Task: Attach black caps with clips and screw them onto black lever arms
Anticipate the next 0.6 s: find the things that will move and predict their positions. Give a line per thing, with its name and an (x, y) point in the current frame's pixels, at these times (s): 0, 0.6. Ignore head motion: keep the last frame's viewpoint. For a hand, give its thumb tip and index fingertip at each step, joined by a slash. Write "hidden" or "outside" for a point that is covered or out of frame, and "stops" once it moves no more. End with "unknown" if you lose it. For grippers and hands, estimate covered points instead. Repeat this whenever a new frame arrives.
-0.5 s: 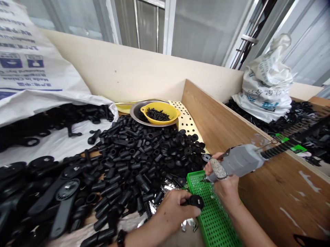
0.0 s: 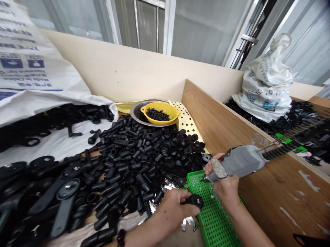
grey electric screwdriver: (238, 162) (258, 194)
right hand: (211, 161)/(215, 159) (263, 178)/(240, 169)

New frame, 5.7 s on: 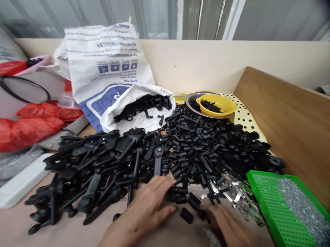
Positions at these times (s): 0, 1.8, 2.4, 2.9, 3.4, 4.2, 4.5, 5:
handful of black plastic sleeves: (188, 204) (175, 195) (191, 192) (191, 190) (201, 168) hidden hidden hidden
left hand: (169, 205)/(178, 184) (169, 192)/(174, 185) (189, 191)/(195, 188) (190, 189)/(193, 187) (196, 162)/(201, 158) (203, 153)/(203, 148) (213, 212)/(210, 206) (196, 202)/(204, 203)
right hand: (215, 229)/(206, 208) (186, 200)/(179, 195) unknown

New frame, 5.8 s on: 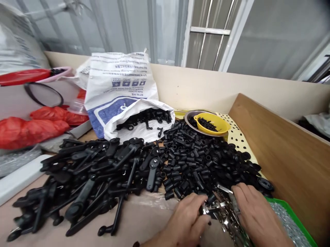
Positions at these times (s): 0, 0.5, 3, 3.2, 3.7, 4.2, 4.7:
round black cap: hidden hidden (225, 218) (223, 224) (212, 214) (207, 215) (209, 227)
small metal clip: hidden hidden hidden hidden hidden (219, 211) (216, 229)
left hand: (205, 216)/(210, 204) (208, 206)/(208, 216) (219, 219)/(220, 215) (227, 229)/(221, 212) (211, 221)/(213, 210) (210, 224)/(209, 210) (212, 236)/(213, 223)
right hand: (245, 206)/(231, 201) (218, 217)/(210, 215) unknown

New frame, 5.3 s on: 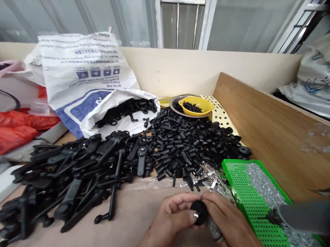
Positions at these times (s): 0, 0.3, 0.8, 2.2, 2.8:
round black cap: (199, 212) (202, 221) (203, 233) stops
small metal clip: (196, 215) (200, 226) (201, 236) (203, 238) (206, 236)
left hand: (201, 217)/(200, 202) (201, 227)/(201, 211) (202, 239)/(202, 218) (212, 236)/(207, 227) (211, 238)/(213, 230)
right hand: (212, 225)/(199, 203) (216, 225)/(202, 210) (213, 233)/(204, 225) (220, 244)/(206, 231) outside/(208, 239)

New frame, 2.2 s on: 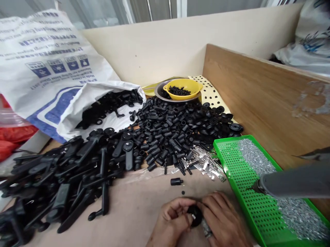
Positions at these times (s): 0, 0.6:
left hand: (199, 216)/(197, 207) (200, 216)/(203, 208)
right hand: (210, 219)/(198, 209) (202, 231)/(200, 216)

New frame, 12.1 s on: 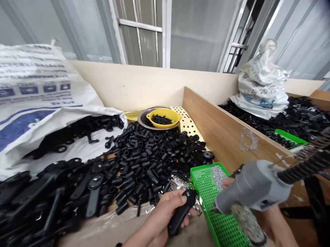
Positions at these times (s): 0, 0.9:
grey electric screwdriver: (251, 187) (223, 149)
round black cap: (189, 198) (197, 191)
small metal clip: (188, 194) (198, 190)
black lever arm: (178, 217) (187, 205)
left hand: (189, 194)/(192, 198) (197, 189)/(197, 191)
right hand: (240, 203)/(236, 185) (204, 150)/(208, 145)

